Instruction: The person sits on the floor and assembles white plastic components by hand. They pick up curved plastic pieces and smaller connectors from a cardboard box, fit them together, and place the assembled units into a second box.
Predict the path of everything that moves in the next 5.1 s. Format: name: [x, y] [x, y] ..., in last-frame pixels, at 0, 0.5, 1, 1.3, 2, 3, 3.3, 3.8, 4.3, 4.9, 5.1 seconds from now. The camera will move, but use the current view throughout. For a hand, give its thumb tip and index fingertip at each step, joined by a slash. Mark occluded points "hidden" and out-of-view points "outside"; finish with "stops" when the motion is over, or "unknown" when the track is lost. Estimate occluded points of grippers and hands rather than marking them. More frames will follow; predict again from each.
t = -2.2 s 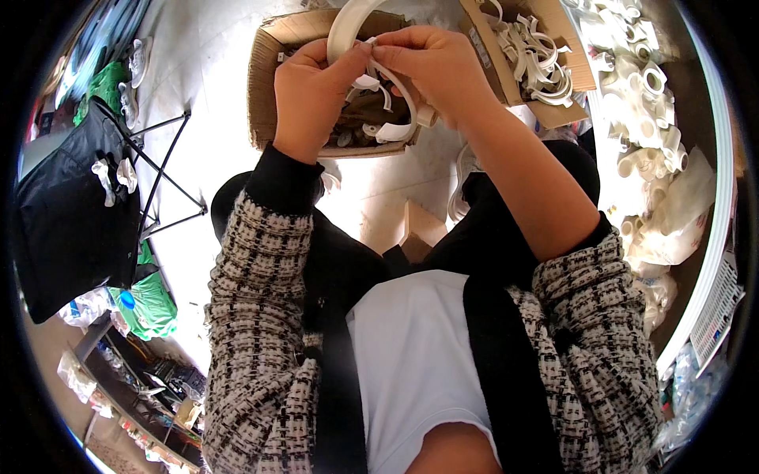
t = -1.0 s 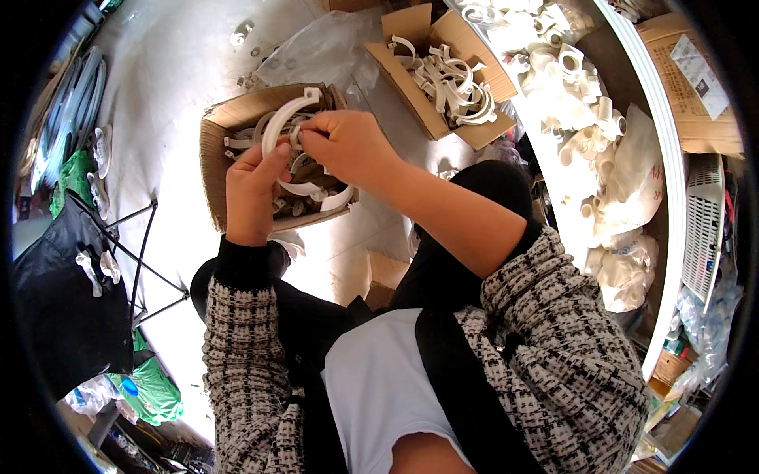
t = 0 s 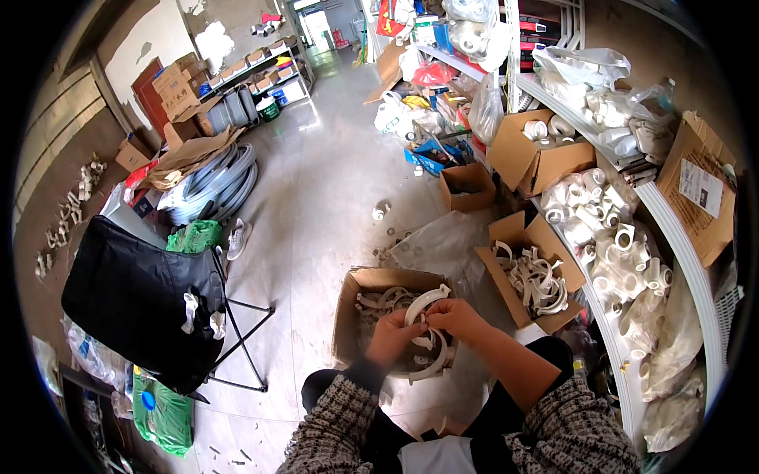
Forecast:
white curved plastic clamp half: [414, 309] [410, 310] [379, 305] [384, 315] [356, 321] [343, 318] [364, 319] [389, 329] [410, 312] [425, 329] [419, 332]
white curved plastic clamp half with mounting boss: [441, 352] [429, 346] [431, 313] [431, 304] [368, 288] [367, 300] [407, 312] [431, 315] [419, 308] [434, 327] [430, 337]
left hand: [425, 326]/[426, 319] [418, 327]/[417, 315] [389, 300]/[393, 306] [386, 302]/[396, 305] [354, 311]/[362, 308] [356, 319]/[355, 315] [377, 324]/[378, 321] [376, 313]/[391, 311] [414, 325]/[422, 316] [435, 343]/[439, 324] [423, 333]/[436, 322]
right hand: [426, 322]/[426, 323] [429, 327]/[424, 321] [453, 306]/[450, 297] [411, 338]/[407, 337] [433, 313]/[429, 311] [425, 327]/[427, 327] [403, 284]/[401, 293] [429, 305]/[417, 309] [420, 321]/[413, 309] [426, 306]/[414, 299] [421, 315]/[408, 304]

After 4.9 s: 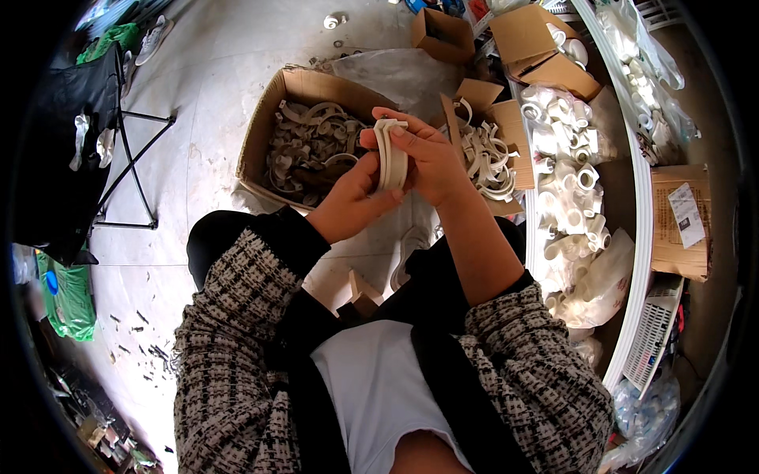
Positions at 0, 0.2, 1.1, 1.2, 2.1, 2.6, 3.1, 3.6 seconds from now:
white curved plastic clamp half: [384, 160] [376, 162] [409, 180] [409, 185] [401, 202] stops
white curved plastic clamp half with mounting boss: [398, 160] [391, 173] [420, 185] [417, 196] [412, 206] stops
left hand: [399, 184]/[404, 159] [387, 165]/[400, 154] [375, 151]/[389, 131] [372, 145]/[386, 130] [376, 153]/[382, 152] [377, 134]/[385, 141] [380, 143]/[387, 147] [378, 140]/[383, 152]
right hand: [397, 128]/[377, 114] [390, 138]/[371, 117] [410, 147]/[389, 147] [404, 150]/[385, 146] [385, 175]/[393, 151] stops

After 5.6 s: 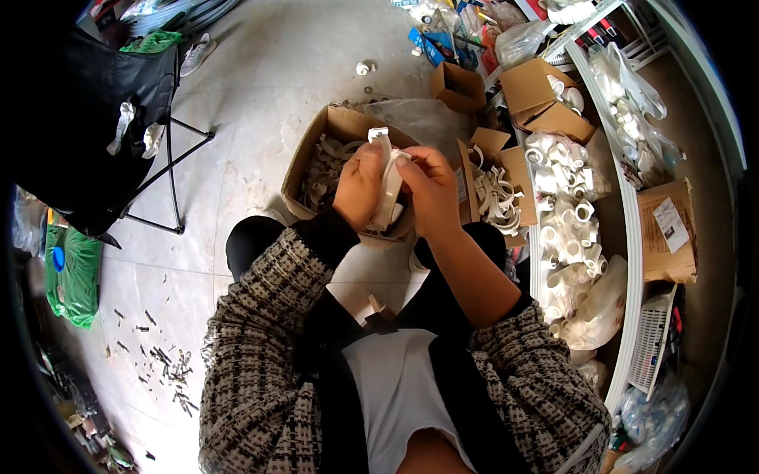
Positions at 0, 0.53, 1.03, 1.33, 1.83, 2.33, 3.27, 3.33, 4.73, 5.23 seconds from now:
white curved plastic clamp half: [382, 178] [376, 161] [398, 151] [401, 152] [397, 150] [390, 147] [391, 139] [392, 140] [399, 164] [399, 141]
white curved plastic clamp half with mounting boss: [390, 192] [380, 170] [399, 163] [401, 166] [398, 163] [392, 159] [395, 146] [396, 147] [406, 173] [405, 150]
left hand: [371, 147]/[391, 153] [366, 128]/[386, 142] [405, 162]/[412, 164] [406, 165]/[411, 165] [403, 167]/[405, 167] [397, 165]/[391, 163] [400, 148]/[400, 151] [406, 152]/[402, 152] [396, 142]/[404, 146] [412, 155]/[411, 148]
right hand: [399, 162]/[397, 155] [380, 144]/[392, 139] [409, 137]/[403, 128] [406, 151]/[402, 140] [403, 149]/[401, 140] [399, 147]/[399, 134] [400, 150]/[410, 145] [401, 148]/[413, 143] [408, 148]/[412, 146] [411, 152]/[415, 148]

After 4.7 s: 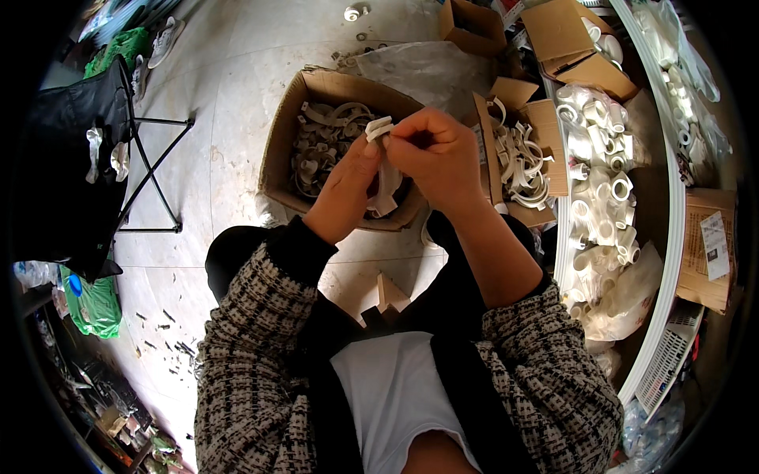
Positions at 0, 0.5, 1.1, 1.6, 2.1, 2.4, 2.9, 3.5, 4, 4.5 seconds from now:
white curved plastic clamp half: [379, 166] [375, 135] [388, 189] [386, 186] [382, 172] [382, 174] [378, 187] [378, 182] [377, 184] [387, 178]
white curved plastic clamp half with mounting boss: [389, 180] [385, 147] [398, 193] [400, 186] [395, 178] [394, 177] [391, 190] [389, 185] [388, 188] [397, 186]
left hand: [369, 139]/[389, 131] [393, 159]/[396, 139] [383, 158]/[403, 150] [385, 149]/[397, 147] [409, 195]/[409, 166] [403, 201]/[400, 168] [373, 146]/[399, 153] [365, 137]/[398, 137] [367, 133]/[397, 126] [376, 134]/[399, 130]

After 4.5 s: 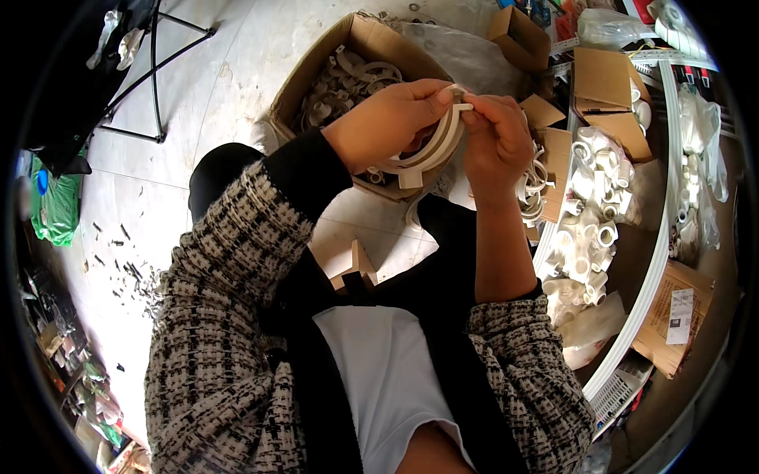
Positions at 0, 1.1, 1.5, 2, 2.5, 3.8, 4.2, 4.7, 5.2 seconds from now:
white curved plastic clamp half: [436, 142] [418, 149] [460, 141] [495, 130] [478, 127] [450, 123] [456, 121] [448, 122] [440, 124]
white curved plastic clamp half with mounting boss: [444, 154] [428, 159] [471, 151] [499, 158] [488, 156] [455, 143] [458, 144] [457, 133] [451, 136]
left hand: [449, 96]/[462, 102] [445, 112]/[453, 111] [409, 45]/[409, 62] [436, 97]/[444, 99] [419, 138]/[439, 86] [460, 121]/[466, 95] [455, 134]/[465, 111] [459, 159]/[464, 119] [444, 157]/[432, 136]
right hand: [464, 110]/[467, 99] [451, 111]/[453, 97] [513, 102]/[517, 90] [559, 117]/[560, 104] [546, 108]/[542, 95] [477, 101]/[476, 98] [476, 107]/[485, 98] [468, 110]/[470, 93] [465, 127]/[472, 95]

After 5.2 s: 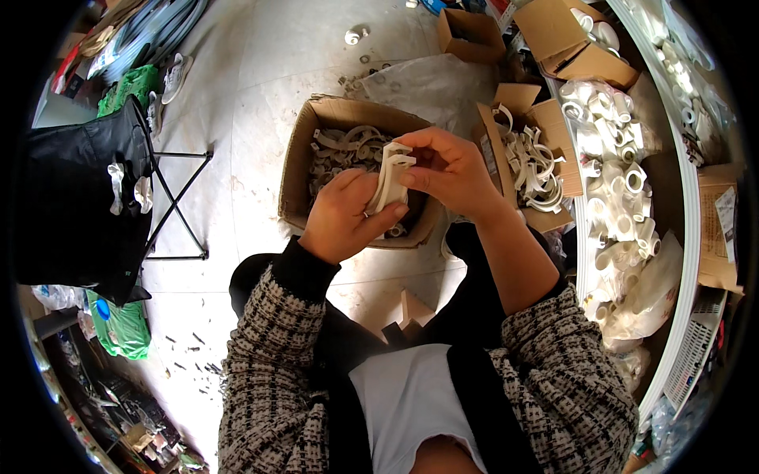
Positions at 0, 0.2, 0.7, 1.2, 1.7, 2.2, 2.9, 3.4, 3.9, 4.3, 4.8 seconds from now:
white curved plastic clamp half: [384, 184] [384, 186] [395, 183] [396, 190] [395, 187] [398, 190] [384, 195] [375, 199] [391, 189] [386, 158] [379, 151]
white curved plastic clamp half with mounting boss: [397, 190] [398, 192] [407, 193] [409, 199] [407, 196] [411, 196] [397, 200] [385, 205] [408, 200] [405, 171] [405, 165]
left hand: [400, 210]/[384, 196] [402, 213]/[385, 201] [400, 251]/[397, 190] [394, 248]/[397, 201] [392, 241]/[394, 196] [394, 229]/[386, 192] [408, 245]/[392, 202] [404, 248]/[396, 203] [390, 188]/[402, 178] [404, 179]/[398, 177] [391, 170]/[382, 172]
right hand: [403, 177]/[398, 144] [403, 176]/[400, 149] [418, 160]/[415, 142] [424, 170]/[420, 147] [426, 167]/[422, 137] [422, 183]/[424, 149] [402, 174]/[398, 150] [383, 166]/[379, 147] [404, 158]/[391, 141] [406, 147]/[406, 153] [399, 150]/[412, 154]

